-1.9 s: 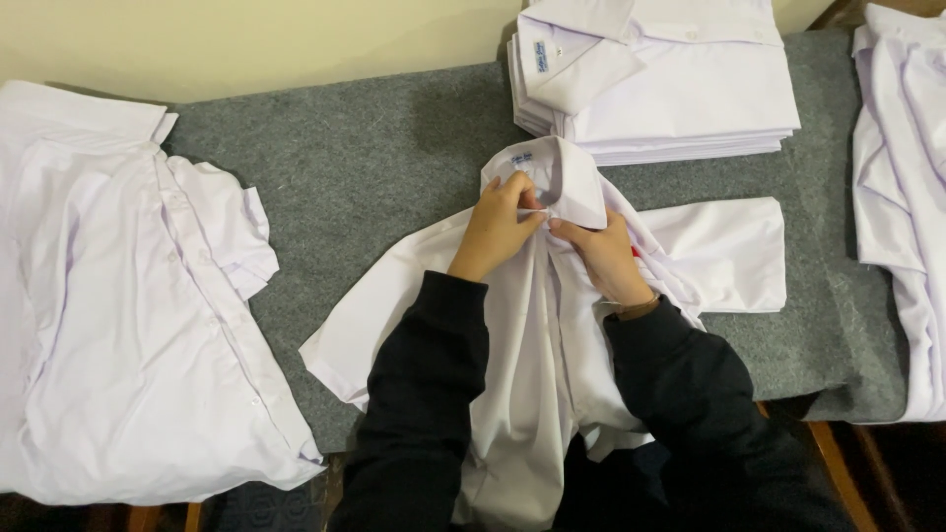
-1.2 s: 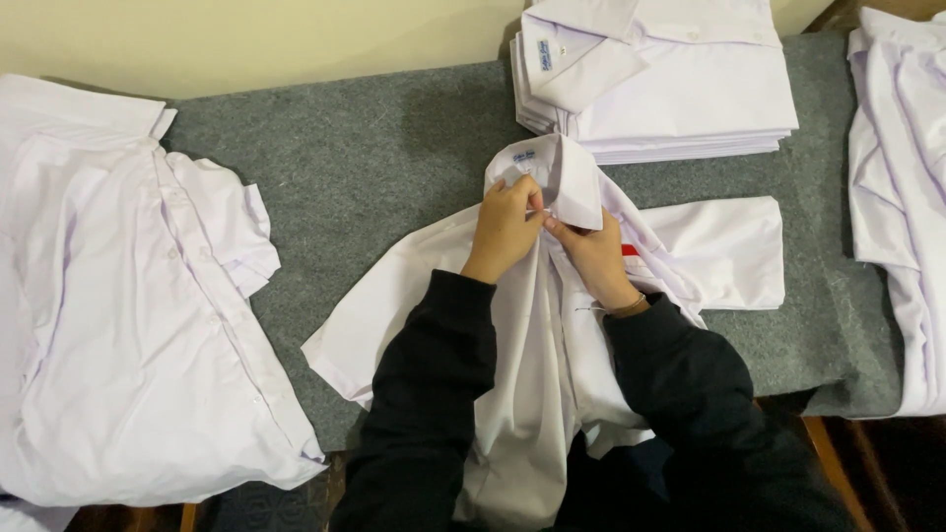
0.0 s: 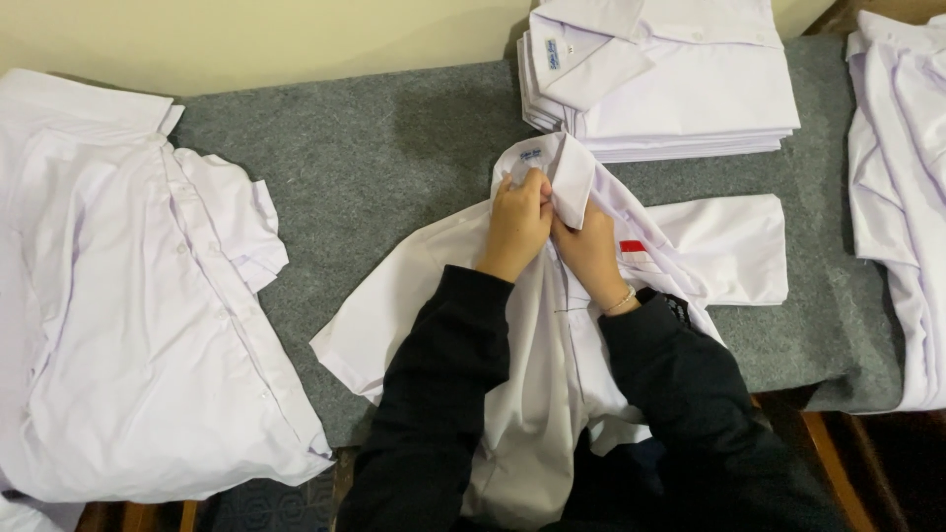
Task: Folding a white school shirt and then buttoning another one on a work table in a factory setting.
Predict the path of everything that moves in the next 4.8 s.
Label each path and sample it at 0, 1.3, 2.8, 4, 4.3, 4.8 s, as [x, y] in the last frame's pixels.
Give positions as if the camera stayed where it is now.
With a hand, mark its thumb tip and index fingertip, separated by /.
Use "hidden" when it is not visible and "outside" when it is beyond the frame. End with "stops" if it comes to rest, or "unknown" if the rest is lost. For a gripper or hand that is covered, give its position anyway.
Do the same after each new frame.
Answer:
left hand: [551, 207]/[546, 194] [558, 198]/[547, 186] [538, 212]/[549, 179] [551, 214]/[542, 165] [551, 210]/[543, 172] [549, 206]/[537, 179]

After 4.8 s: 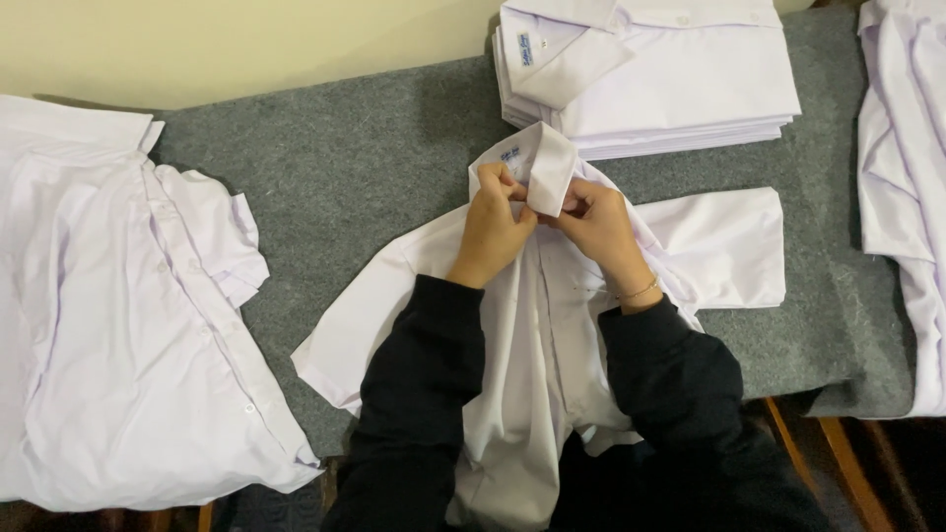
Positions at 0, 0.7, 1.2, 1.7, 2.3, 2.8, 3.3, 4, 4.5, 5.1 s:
left hand: [528, 211]/[512, 184] [533, 209]/[505, 182] [531, 211]/[509, 188] [536, 215]/[507, 182] [529, 215]/[510, 187] [535, 225]/[531, 186] [540, 227]/[529, 182] [544, 223]/[543, 210] [546, 232]/[544, 217] [480, 188]/[491, 184]
right hand: [539, 217]/[554, 209] [532, 211]/[538, 196] [528, 219]/[537, 207] [530, 214]/[537, 200] [534, 215]/[540, 201] [551, 206]/[556, 195] [564, 195]/[569, 197] [564, 182]/[598, 152] [560, 192]/[578, 178] [504, 228]/[521, 215]

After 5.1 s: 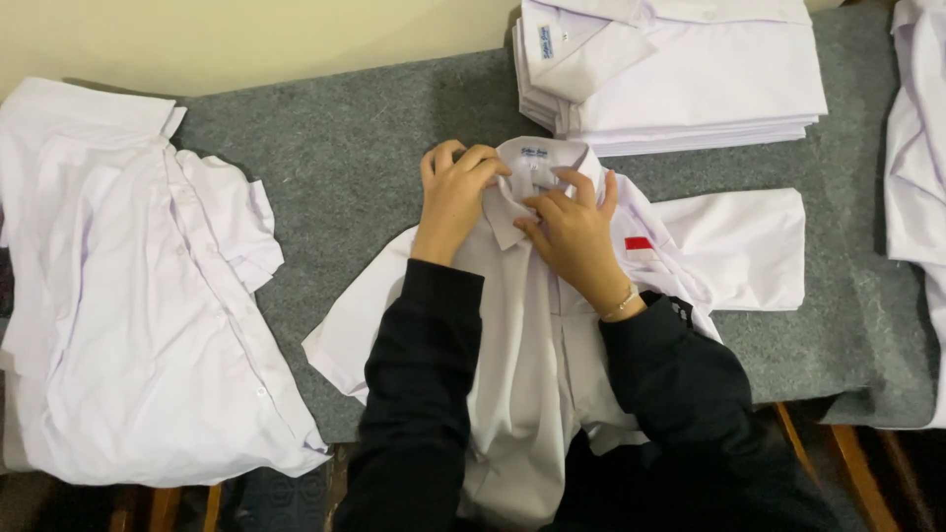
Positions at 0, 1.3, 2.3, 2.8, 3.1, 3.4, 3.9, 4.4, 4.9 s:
white short-sleeved school shirt with badge: [550, 303] [557, 323] [587, 349] [585, 330] [593, 341] [596, 338] [591, 337] [579, 332] [577, 340]
left hand: [492, 178]/[503, 174] [430, 221]/[416, 206] [421, 274]/[415, 251] [474, 208]/[467, 200] [514, 202]/[505, 166] [497, 180]/[487, 185] [496, 217]/[496, 194] [513, 213]/[510, 195] [510, 197]/[500, 196]
right hand: [515, 218]/[532, 206] [670, 187]/[678, 173] [756, 244]/[780, 209] [669, 191]/[679, 176] [667, 200]/[656, 162] [689, 155]/[692, 152] [637, 187]/[648, 166] [534, 189]/[543, 184] [531, 172]/[557, 175]

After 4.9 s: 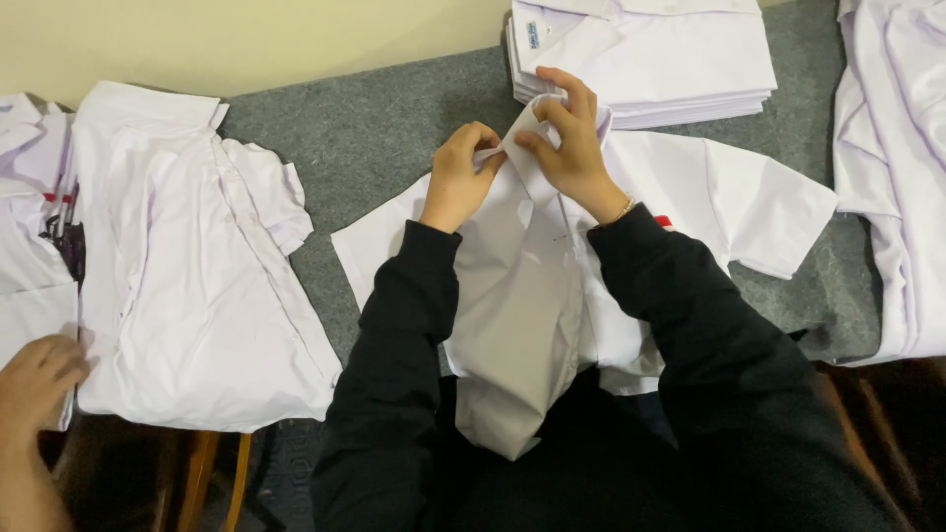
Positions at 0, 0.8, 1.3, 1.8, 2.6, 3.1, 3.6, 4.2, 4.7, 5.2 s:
white short-sleeved school shirt with badge: [562, 269] [561, 268] [560, 269] [560, 267] [551, 264] [558, 267] [569, 266] [578, 270] [578, 262] [589, 256]
left hand: [503, 152]/[494, 151] [503, 144]/[504, 143] [500, 144]/[506, 145] [480, 169]/[447, 181] [235, 254]/[240, 270] [451, 365]/[430, 394] [476, 419]/[456, 417] [621, 145]/[593, 154] [593, 120]/[591, 115] [600, 123]/[596, 118]
right hand: [520, 132]/[541, 131] [508, 129]/[516, 130] [510, 132]/[517, 133] [530, 124]/[528, 125] [520, 111]/[514, 121] [609, 225]/[613, 232] [584, 382]/[602, 390] [762, 178]/[787, 159] [805, 202]/[830, 211] [632, 136]/[627, 121]

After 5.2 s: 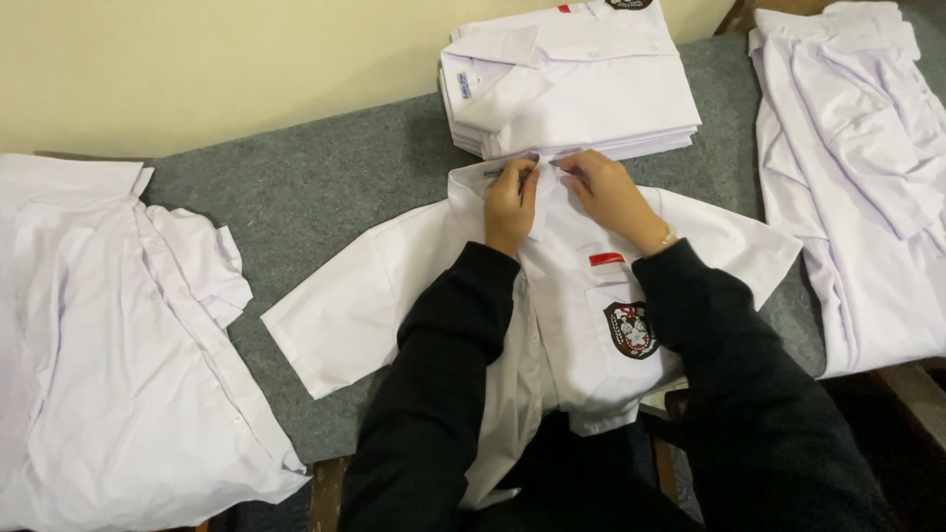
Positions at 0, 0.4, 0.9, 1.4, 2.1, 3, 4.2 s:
white short-sleeved school shirt with badge: [540, 303] [537, 303] [534, 304] [531, 303] [524, 305] [508, 276] [510, 278]
left hand: [536, 171]/[533, 166] [534, 170]/[532, 168] [534, 171]/[532, 167] [518, 169]/[523, 164] [463, 174]/[450, 180] [486, 220]/[478, 215] [505, 240]/[502, 238]
right hand: [569, 182]/[562, 168] [557, 177]/[553, 169] [557, 175]/[550, 171] [557, 176]/[555, 174] [547, 169]/[557, 170] [496, 238]/[513, 230] [515, 235]/[515, 235]

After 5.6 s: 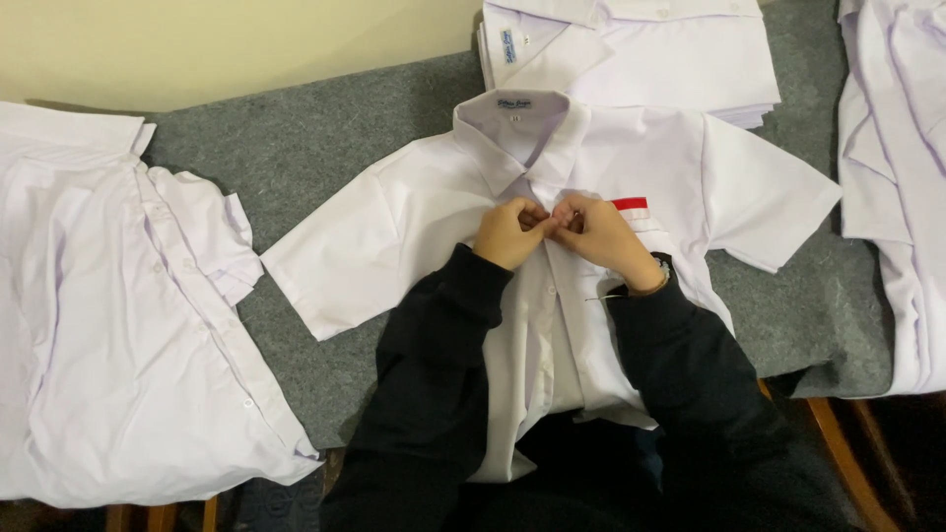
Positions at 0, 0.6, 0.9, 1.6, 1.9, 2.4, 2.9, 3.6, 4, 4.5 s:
left hand: [558, 218]/[543, 217] [544, 218]/[535, 218] [543, 219]/[536, 217] [545, 218]/[539, 215] [544, 218]/[538, 215] [543, 219]/[533, 208] [542, 221]/[530, 213] [540, 220]/[537, 202] [536, 205]/[530, 182] [524, 191]/[519, 179]
right hand: [547, 232]/[554, 224] [548, 239]/[552, 228] [550, 231]/[551, 227] [552, 231]/[554, 226] [551, 232]/[554, 228] [557, 222]/[558, 226] [556, 218]/[556, 226] [553, 211]/[561, 230] [545, 222]/[557, 221] [560, 282]/[562, 239]

